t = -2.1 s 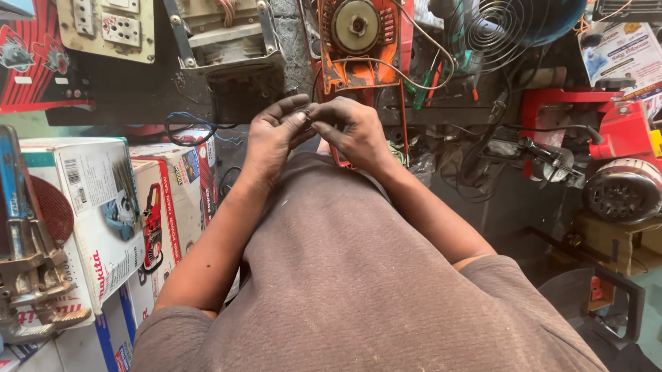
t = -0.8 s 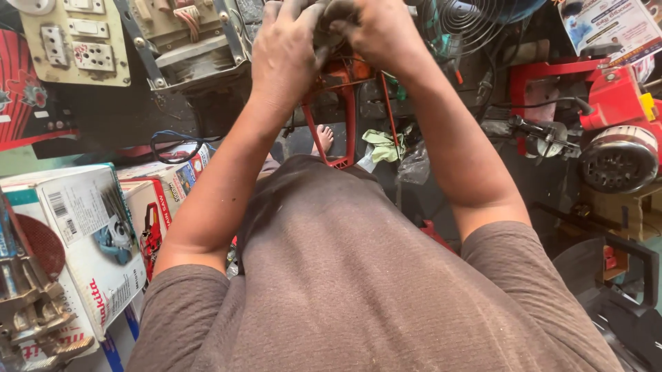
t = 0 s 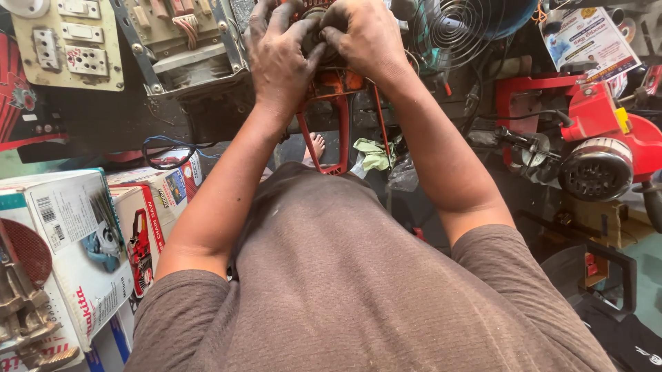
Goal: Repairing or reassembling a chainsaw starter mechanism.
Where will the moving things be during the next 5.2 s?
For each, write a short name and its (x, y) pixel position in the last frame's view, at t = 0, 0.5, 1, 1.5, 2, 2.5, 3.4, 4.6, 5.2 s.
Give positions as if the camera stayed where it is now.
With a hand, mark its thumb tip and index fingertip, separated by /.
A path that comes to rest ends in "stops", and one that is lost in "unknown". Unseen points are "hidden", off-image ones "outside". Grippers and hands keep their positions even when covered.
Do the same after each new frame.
right hand: (325, 32)/(327, 23) (325, 27)/(325, 17) (319, 24)/(326, 18) (322, 32)/(331, 19) (321, 29)/(332, 18) (318, 23)/(327, 15) (318, 19)/(322, 13) (316, 25)/(326, 16) (400, 32)/(402, 28)

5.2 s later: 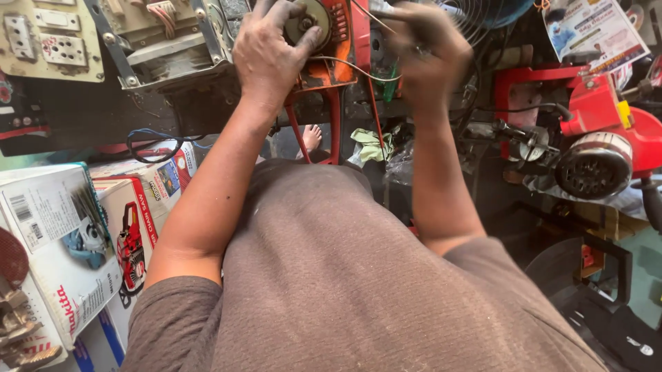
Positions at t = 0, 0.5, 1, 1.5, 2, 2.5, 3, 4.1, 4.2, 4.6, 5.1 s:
long red screwdriver: (370, 88) (370, 82) (441, 88) (490, 52) outside (339, 2) (337, 2) outside outside outside outside
right hand: (396, 26)/(399, 20) (372, 105)/(380, 99) (450, 117)/(445, 129) (513, 33)/(494, 23) outside outside outside outside outside outside outside

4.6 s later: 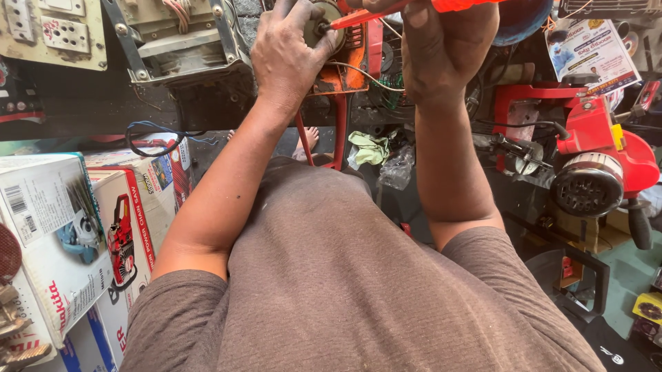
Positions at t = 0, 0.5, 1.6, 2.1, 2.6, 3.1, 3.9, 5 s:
long red screwdriver: (405, 5) (389, 5) outside (367, 2) outside outside outside (388, 4)
left hand: (339, 35)/(317, 18) (333, 34)/(316, 17) (332, 36)/(314, 17) (333, 39)/(319, 15) (332, 38)/(318, 32) (331, 37)/(311, 15) (331, 35)/(313, 17) (333, 38)/(317, 17)
right hand: (414, 1)/outside outside outside/(446, 7) outside/(463, 3) outside outside/(470, 1) outside outside

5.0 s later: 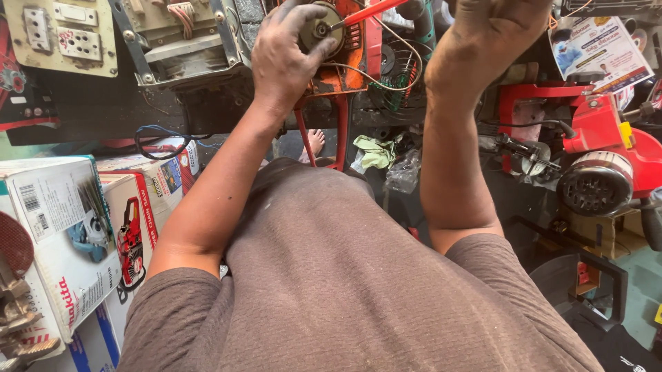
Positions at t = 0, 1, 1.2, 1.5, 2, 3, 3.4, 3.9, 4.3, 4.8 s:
long red screwdriver: (385, 5) (422, 39) (405, 44) (433, 39) (490, 34) (500, 22) (499, 22) (481, 12) (414, 10) (378, 15)
small dark screw: hidden (305, 63) (308, 60) (311, 56) (319, 48) (316, 47) (315, 48) (319, 45) hidden hidden
left hand: (334, 40)/(318, 20) (307, 99)/(292, 67) (306, 103)/(292, 68) (301, 94)/(288, 66) (317, 53)/(315, 30) (311, 51)/(320, 42) (310, 51)/(318, 43) (317, 48)/(321, 35) (324, 33)/(325, 22) (322, 34)/(323, 24)
right hand: outside (383, 44)/(398, 24) (364, 48)/(374, 27) (396, 42)/(411, 23) (517, 29)/outside (570, 25)/outside (566, 25)/outside outside (397, 7)/outside (375, 12)/(395, 1)

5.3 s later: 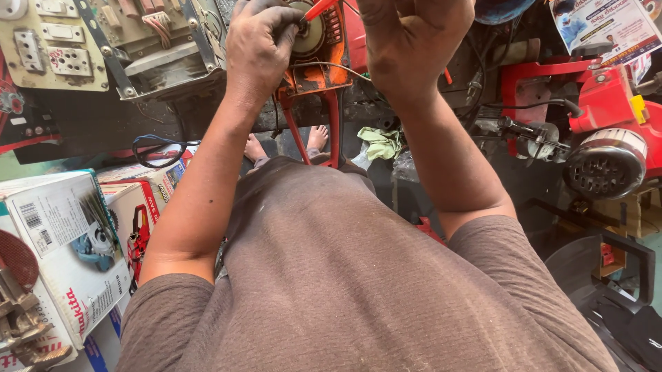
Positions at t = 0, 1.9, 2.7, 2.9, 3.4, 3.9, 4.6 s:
long red screwdriver: (323, 5) (319, 1) outside outside outside (369, 17) (392, 41)
left hand: (294, 25)/(297, 15) (325, 16)/(311, 1) (318, 2)/outside (318, 3)/outside (319, 18)/(314, 4) (315, 42)/(306, 4) (331, 46)/outside

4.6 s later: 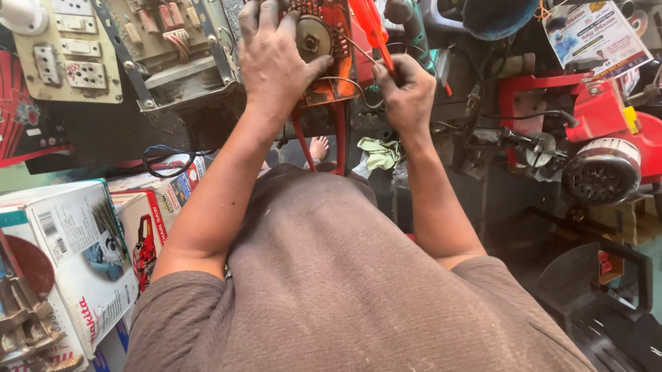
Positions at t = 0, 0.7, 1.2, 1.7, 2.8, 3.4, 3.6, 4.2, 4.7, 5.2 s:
orange recoil starter housing with pulley and cord: (313, 43) (313, 43) (312, 45) (305, 33) (308, 34) (301, 51) (302, 60) (276, 62) (277, 64) (290, 103)
long red screwdriver: (387, 58) (362, 87) (363, 90) (404, 63) (403, 44) (398, 86) hidden hidden hidden hidden
small dark screw: (310, 42) (310, 42) (310, 42) (303, 34) (305, 33) (305, 60) (303, 66) (290, 61) (289, 63) hidden
left hand: (329, 63)/(295, 12) (329, 61)/(283, 11) (329, 68)/(285, 8) (316, 62)/outside (273, 24)/(268, 11) (271, 57)/(261, 41) (264, 60)/(266, 48) (256, 37)/(267, 18) (249, 36)/(256, 13) (279, 37)/(309, 35)
right hand: (378, 66)/(378, 67) (346, 80)/(340, 83) (349, 82)/(345, 83) (389, 59)/(388, 59) (395, 45)/(405, 26) (399, 94)/(401, 77) (382, 62)/(387, 43) (327, 52)/(317, 22) (325, 94)/(325, 89) (305, 119)/(295, 112)

